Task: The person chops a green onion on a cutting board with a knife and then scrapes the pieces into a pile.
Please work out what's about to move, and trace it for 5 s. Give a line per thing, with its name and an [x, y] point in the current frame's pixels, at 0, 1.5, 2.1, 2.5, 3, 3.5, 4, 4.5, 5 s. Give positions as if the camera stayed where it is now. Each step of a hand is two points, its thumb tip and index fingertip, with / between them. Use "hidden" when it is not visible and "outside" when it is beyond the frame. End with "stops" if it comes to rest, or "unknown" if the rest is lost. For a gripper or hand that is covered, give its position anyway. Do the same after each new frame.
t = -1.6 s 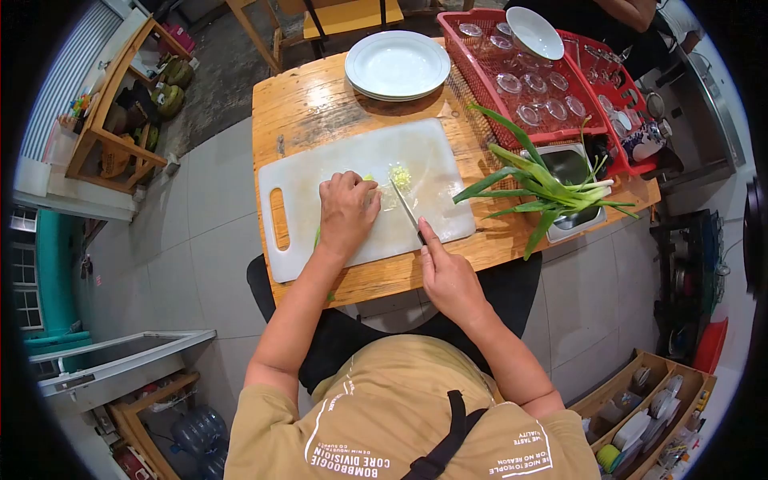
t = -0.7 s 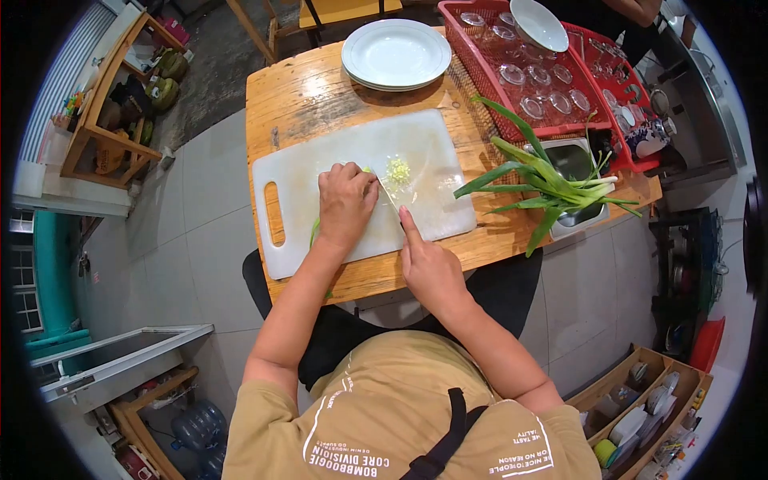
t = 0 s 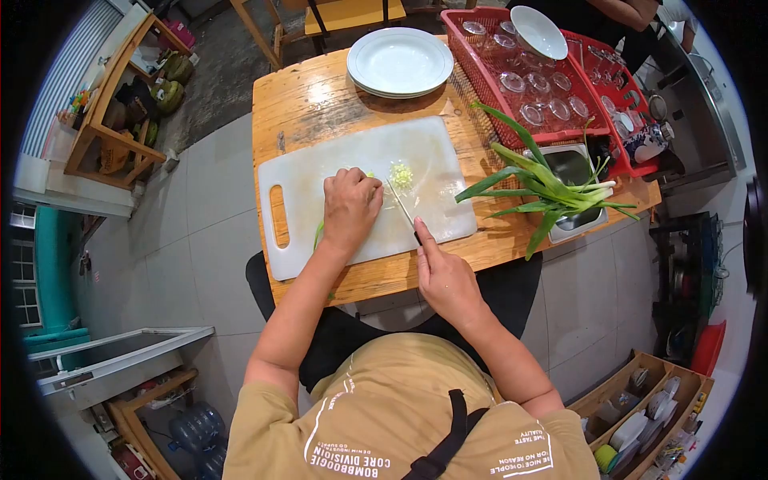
kitchen knife with black handle: [408, 216] [405, 217] [404, 216] [402, 215] [406, 218] [401, 230] [413, 219] [412, 213] [424, 222]
left hand: [380, 188]/[378, 183] [384, 187]/[382, 183] [382, 187]/[380, 184] [383, 187]/[381, 185] [383, 188]/[381, 184] [374, 196]/[371, 191] [374, 193]/[371, 189] [382, 192]/[379, 188] [401, 206]/[394, 199]
right hand: [419, 253]/[421, 214] [415, 254]/[414, 215] [413, 251]/[411, 213] [412, 254]/[410, 215] [417, 256]/[417, 216] [413, 268]/[411, 228] [422, 255]/[421, 217] [423, 251]/[421, 214] [435, 257]/[433, 219]

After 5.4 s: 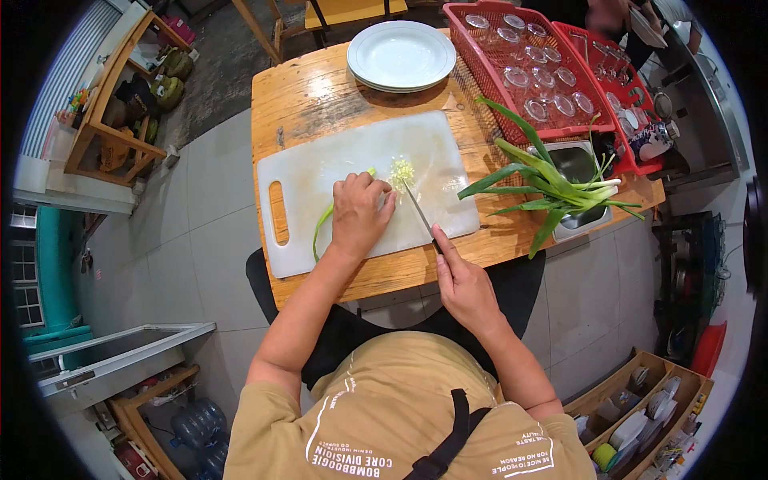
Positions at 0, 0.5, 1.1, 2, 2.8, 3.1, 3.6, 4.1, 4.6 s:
kitchen knife with black handle: [427, 223] [421, 222] [421, 225] [417, 217] [421, 224] [417, 214] [415, 210] [409, 206] [412, 216]
right hand: [436, 258]/[436, 220] [432, 256]/[430, 218] [432, 266]/[430, 225] [430, 253]/[425, 216] [436, 262]/[432, 223] [431, 249]/[426, 213] [427, 244]/[424, 207] [421, 244]/[420, 206] [423, 249]/[419, 213]

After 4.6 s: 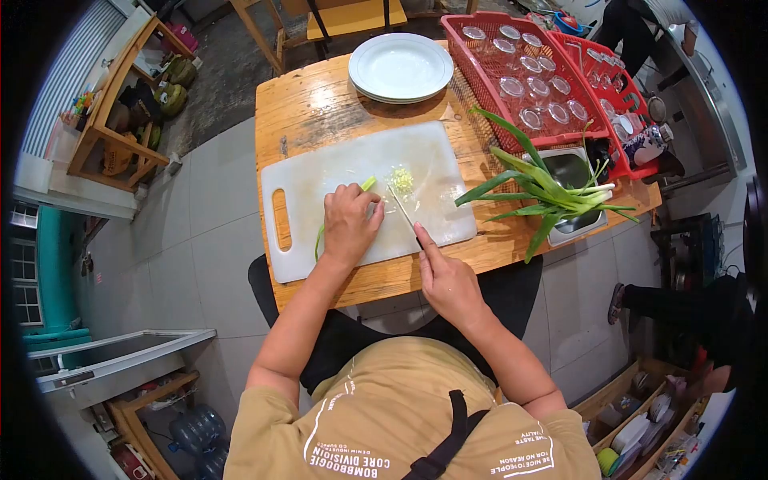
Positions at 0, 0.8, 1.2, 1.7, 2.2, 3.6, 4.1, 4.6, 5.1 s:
right hand: [421, 254]/[417, 219] [418, 256]/[418, 220] [412, 253]/[411, 217] [416, 258]/[416, 222] [417, 253]/[414, 218] [433, 266]/[432, 230] [423, 263]/[422, 228] [420, 256]/[421, 218] [420, 268]/[420, 230]

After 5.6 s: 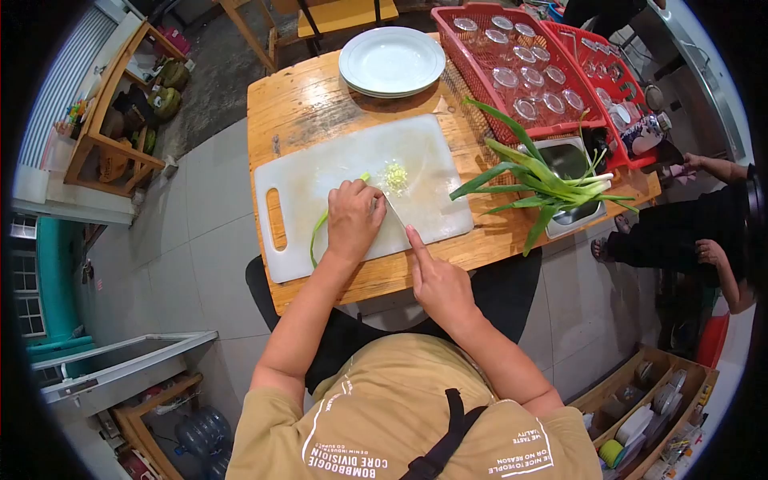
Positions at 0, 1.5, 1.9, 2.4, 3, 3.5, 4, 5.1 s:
left hand: [381, 196]/[378, 195] [382, 200]/[378, 197] [381, 199]/[378, 198] [378, 197]/[375, 196] [376, 195]/[373, 192] [364, 194]/[362, 189] [366, 190]/[364, 186] [363, 179]/[362, 165]
right hand: [414, 260]/[412, 219] [412, 266]/[409, 227] [411, 264]/[410, 224] [425, 270]/[423, 231] [412, 255]/[412, 218] [404, 259]/[400, 223] [414, 246]/[414, 211] [425, 248]/[422, 216]

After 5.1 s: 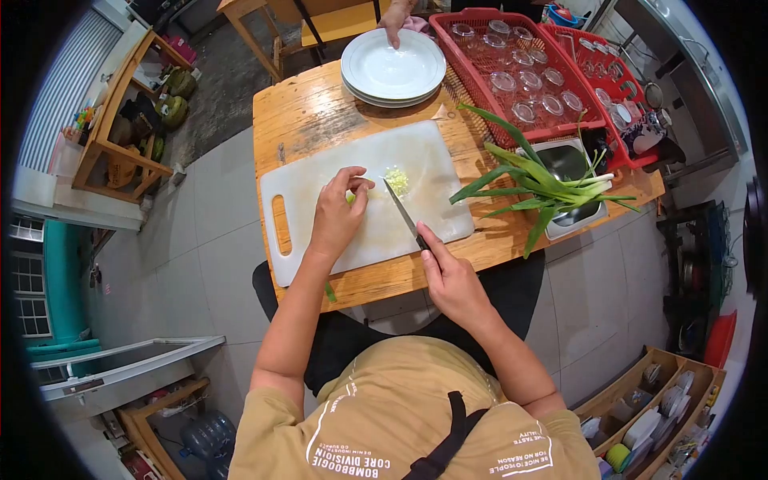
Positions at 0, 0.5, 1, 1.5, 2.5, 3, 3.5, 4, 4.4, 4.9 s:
kitchen knife with black handle: [410, 223] [407, 224] [417, 222] [422, 218] [426, 228] stops
left hand: [365, 185]/[363, 171] [372, 184]/[373, 167] [371, 186]/[373, 168] [380, 212]/[407, 196] [384, 208]/[410, 189] [386, 216]/[412, 199] [388, 197]/[387, 187] [382, 198]/[402, 182] [374, 194]/[377, 180] [367, 191]/[363, 182]
right hand: [424, 252]/[421, 220] [424, 253]/[418, 219] [427, 253]/[425, 221] [427, 256]/[422, 221] [441, 246]/[431, 228] [441, 243]/[432, 227] [443, 244]/[433, 227] [440, 247]/[431, 228] [442, 252]/[438, 230] [436, 256]/[435, 231]

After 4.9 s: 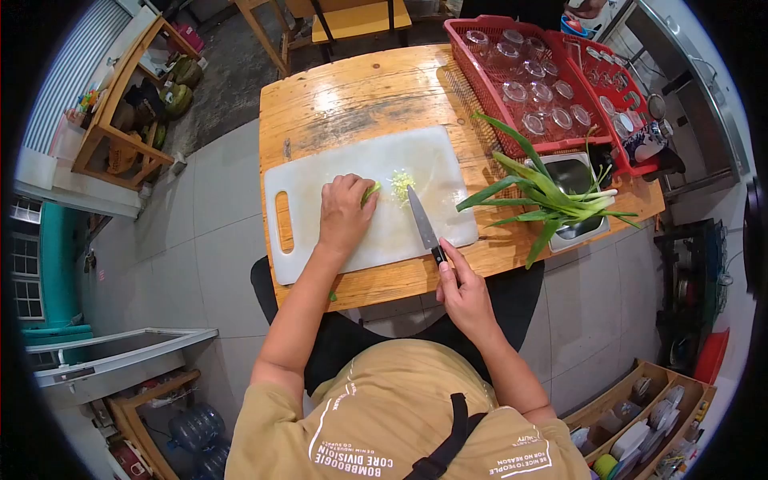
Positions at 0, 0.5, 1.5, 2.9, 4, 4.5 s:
kitchen knife with black handle: [430, 234] [416, 242] [407, 236] [400, 218] [409, 235] [407, 234]
left hand: [373, 193]/[370, 184] [385, 204]/[384, 197] stops
right hand: [440, 262]/[440, 237] [425, 271]/[427, 235] [414, 274]/[417, 237] [405, 258]/[411, 221] [419, 275]/[421, 237] [417, 272]/[419, 236]

